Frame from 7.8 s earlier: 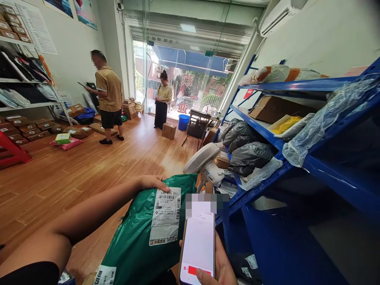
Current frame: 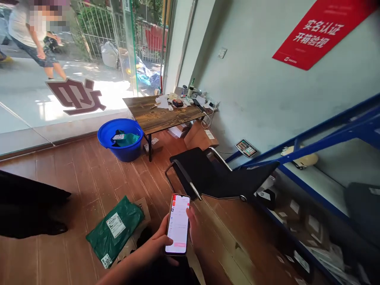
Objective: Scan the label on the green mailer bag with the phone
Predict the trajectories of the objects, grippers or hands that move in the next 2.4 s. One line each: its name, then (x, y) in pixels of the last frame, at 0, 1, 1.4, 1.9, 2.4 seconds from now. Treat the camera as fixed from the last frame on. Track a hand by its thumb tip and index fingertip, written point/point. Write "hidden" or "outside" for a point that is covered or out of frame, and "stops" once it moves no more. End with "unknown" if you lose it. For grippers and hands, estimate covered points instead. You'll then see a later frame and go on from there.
smartphone: (178, 224) outside outside outside outside
left hand: (170, 241)/(170, 212) outside outside outside outside
right hand: (187, 207)/(178, 211) outside outside outside outside

